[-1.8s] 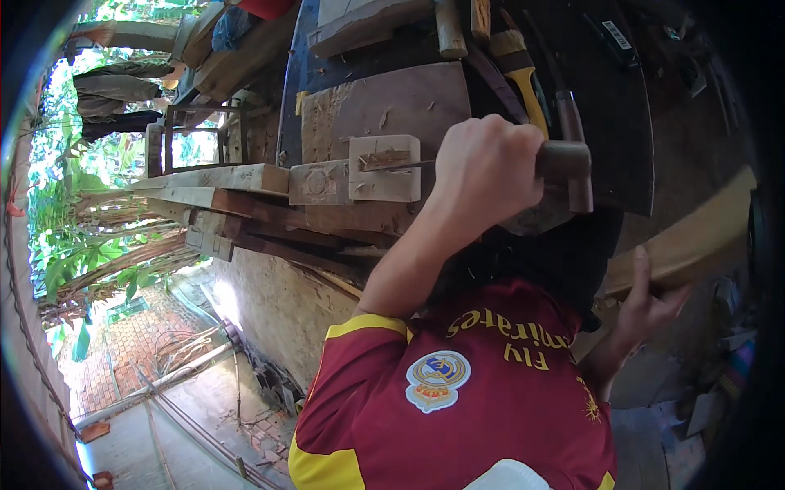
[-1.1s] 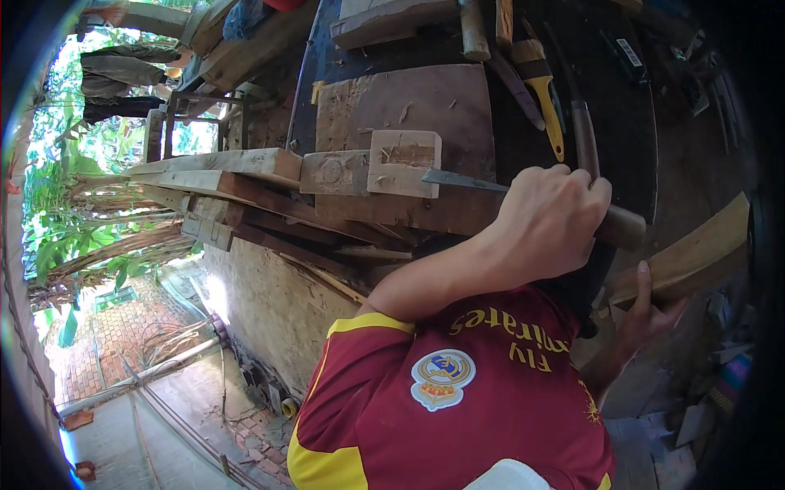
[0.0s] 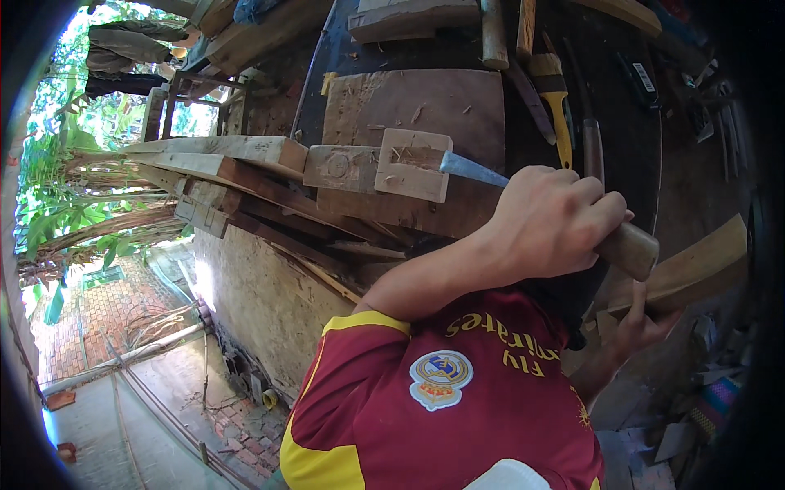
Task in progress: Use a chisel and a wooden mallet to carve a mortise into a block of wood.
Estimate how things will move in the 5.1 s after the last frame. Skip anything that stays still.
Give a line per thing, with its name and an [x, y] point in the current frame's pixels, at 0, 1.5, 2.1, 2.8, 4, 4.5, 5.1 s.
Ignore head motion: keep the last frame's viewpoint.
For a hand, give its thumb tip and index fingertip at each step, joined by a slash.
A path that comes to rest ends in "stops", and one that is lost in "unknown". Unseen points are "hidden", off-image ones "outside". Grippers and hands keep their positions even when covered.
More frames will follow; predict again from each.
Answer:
chisel with pale wooden handle: [570, 218] [574, 155] [574, 166] [564, 173] [562, 172] [554, 190] [544, 207]
long curved wooden mallet: [689, 272] hidden [703, 199] [684, 215] [731, 309] [698, 262] [660, 257]
left hand: [600, 233]/[601, 217] [608, 176]/[594, 151] [603, 187]/[595, 164] [594, 193]/[586, 174] [597, 188]/[586, 164] [584, 210]/[584, 188] [555, 214]/[569, 201]

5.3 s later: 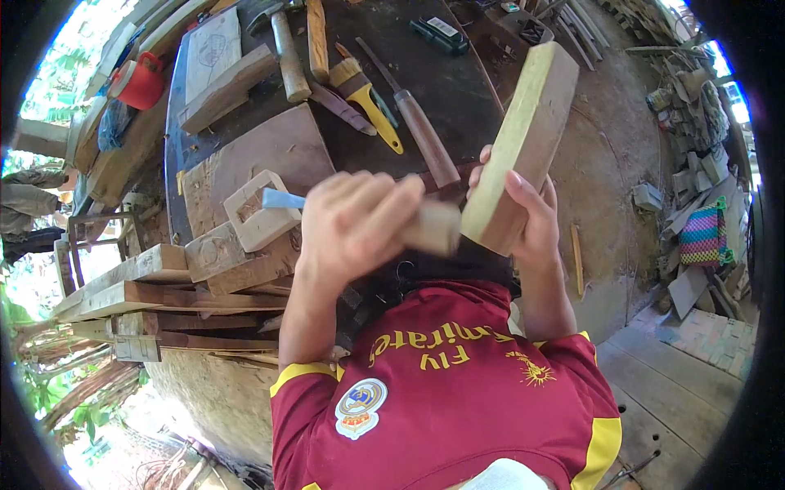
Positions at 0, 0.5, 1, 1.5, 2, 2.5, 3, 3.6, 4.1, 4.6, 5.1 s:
chisel with pale wooden handle: [374, 218] [424, 291] [416, 243] [389, 168] [377, 139] [374, 147] [371, 144] [374, 149] [377, 150] [376, 142] [371, 137]
long curved wooden mallet: [522, 147] [519, 160] [519, 147] [591, 141] [618, 154] [590, 179] [603, 185] [633, 167] [524, 110] [582, 130] [546, 107]
left hand: [405, 220]/[414, 189] [456, 297]/[437, 192] [462, 226]/[426, 203] [421, 175]/[410, 144] [404, 129]/[378, 119] [408, 138]/[383, 120] [407, 135]/[379, 129] [406, 145]/[383, 135] [412, 152]/[391, 138] [409, 136]/[391, 124] [406, 131]/[385, 123]
right hand: [512, 175]/[491, 145] [540, 179]/[616, 140] [507, 200]/[529, 168] [534, 211]/[555, 166] [558, 199]/[595, 153] [538, 232]/[573, 169] [552, 242]/[583, 194] [562, 174]/[595, 151] [505, 191]/[540, 156] [527, 178]/[571, 153] [526, 180]/[561, 142]

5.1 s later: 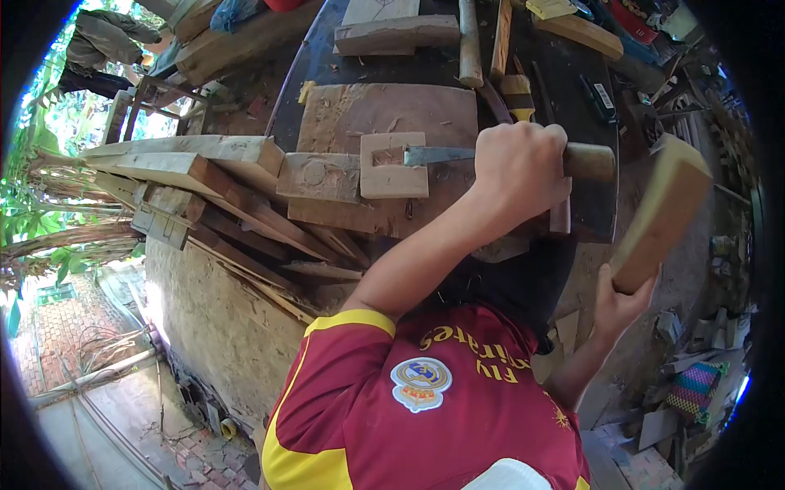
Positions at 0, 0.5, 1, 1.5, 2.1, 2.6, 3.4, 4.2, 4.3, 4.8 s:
chisel with pale wooden handle: [527, 158] [520, 158] [503, 339] [443, 329] [470, 288] [537, 234] [519, 160] [517, 168] stops
long curved wooden mallet: [657, 214] [651, 224] [616, 218] [599, 166] [597, 187] stops
square wooden block with mortise: [394, 165] [394, 165] [394, 165] [394, 165] [394, 165] [394, 165] [394, 165] [412, 166] [414, 173] [406, 172]
left hand: [558, 172]/[546, 155] [553, 168]/[541, 156] [502, 363]/[520, 346] [451, 339]/[455, 325] [486, 295]/[471, 259] [403, 141]/[388, 146] [420, 182]/[413, 175] [389, 146]/[383, 148] [391, 138]/[383, 140] [370, 154]/[358, 126]
right hand: [612, 262]/[652, 247] [612, 269]/[646, 251] [606, 278]/[641, 244] [599, 235]/[622, 190] [466, 305]/[469, 298] [523, 249]/[514, 247] [523, 183]/[534, 169] [515, 189]/[524, 173] [518, 189]/[527, 172] [526, 185]/[536, 170]

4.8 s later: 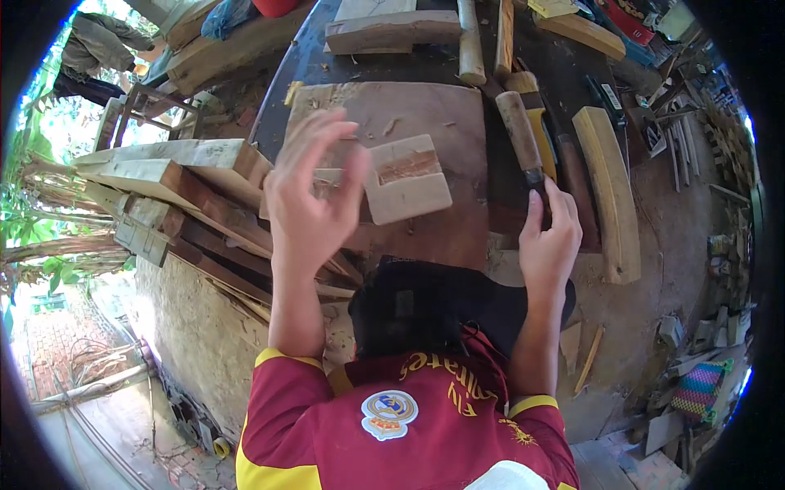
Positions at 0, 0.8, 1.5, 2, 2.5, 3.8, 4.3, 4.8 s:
chisel with pale wooden handle: [534, 174] [524, 166] [513, 165] stops
square wooden block with mortise: [406, 179] [406, 199] [412, 150] [412, 150] [424, 169] [434, 170] stops
folded purple-brown sandpaper: [493, 89] [493, 89] [536, 121] [533, 100] [461, 160] [514, 143] [462, 146] [473, 152]
left hand: [363, 158]/[349, 125] [403, 249]/[385, 144] [425, 275]/[424, 230] [416, 237]/[409, 186] [411, 217]/[388, 127] [420, 219]/[393, 152] stops
right hand: [538, 193]/[547, 176] [529, 187]/[544, 174] [533, 131]/[537, 107] [565, 120]/[556, 100] [502, 198]/[501, 152] [506, 177]/[516, 137] [487, 211]/[478, 163] [496, 223]/[484, 176]

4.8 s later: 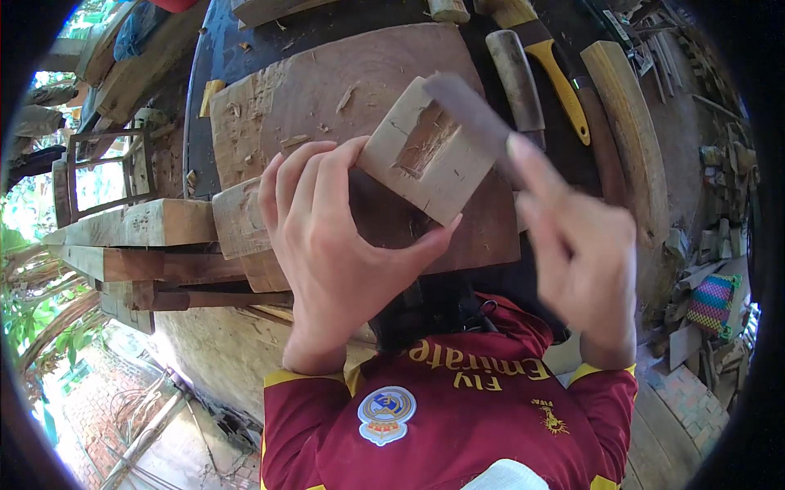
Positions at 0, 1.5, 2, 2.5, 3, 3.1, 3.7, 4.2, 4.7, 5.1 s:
square wooden block with mortise: [429, 149] [469, 155] [470, 152] [474, 150] [476, 146] [475, 145] [471, 156] [469, 150] [466, 153] [468, 156]
folded purple-brown sandpaper: [478, 122] [499, 189] [461, 141] [450, 125] [440, 108] [440, 110] [465, 152] [459, 139] [439, 101] [522, 172]
left hand: [422, 217]/[366, 144] [448, 208]/[400, 104] [446, 208]/[407, 107] [439, 206]/[410, 117] [449, 208]/[404, 121] [450, 209]/[407, 120] [446, 205]/[411, 119] [445, 203]/[408, 116] [453, 203]/[414, 117] [457, 210]/[415, 110]
right hand: [525, 220]/[504, 161] [522, 257]/[563, 197] [507, 235]/[494, 171] [490, 231]/[481, 160] [485, 212]/[472, 144] [486, 214]/[473, 147] [509, 251]/[499, 189] [506, 236]/[493, 175] [492, 190]/[471, 130] [547, 266]/[547, 216]

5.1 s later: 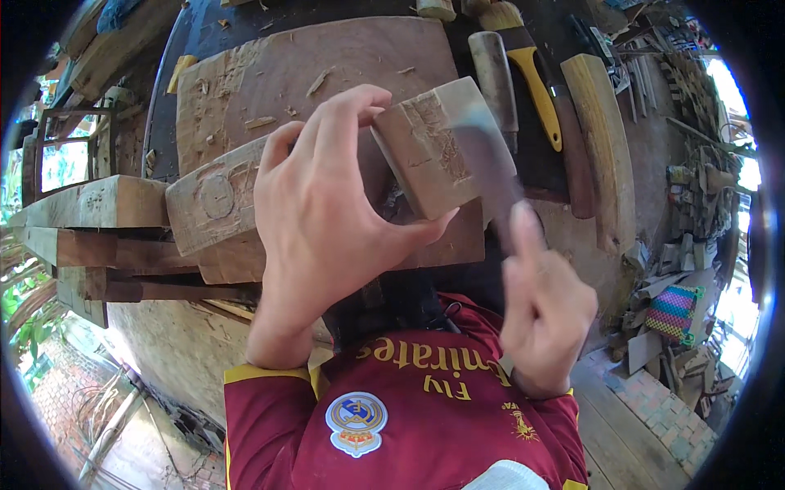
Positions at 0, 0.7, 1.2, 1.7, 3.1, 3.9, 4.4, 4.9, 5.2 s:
square wooden block with mortise: [439, 149] [441, 137] [439, 142] [425, 128] [398, 105] [387, 105] [387, 108] [392, 105] [404, 139]
folded purple-brown sandpaper: [493, 169] [446, 210] [514, 124] [524, 147] [403, 173] [459, 83] [498, 111] [496, 164] [484, 161]
left hand: [422, 205]/[389, 98] [422, 198]/[363, 77] [417, 194]/[353, 74] [388, 131]/[346, 109] [389, 180]/[317, 84] [385, 174]/[326, 89] [384, 172]/[326, 86] [390, 172]/[390, 88] [399, 203]/[366, 120]
right hand: [514, 266]/[516, 215] [504, 267]/[497, 222] [538, 191]/[541, 142] [536, 221]/[558, 176] [473, 228]/[465, 181] [475, 182]/[473, 122] [513, 175]/[509, 131] [515, 224]/[526, 184] [497, 234]/[527, 191]

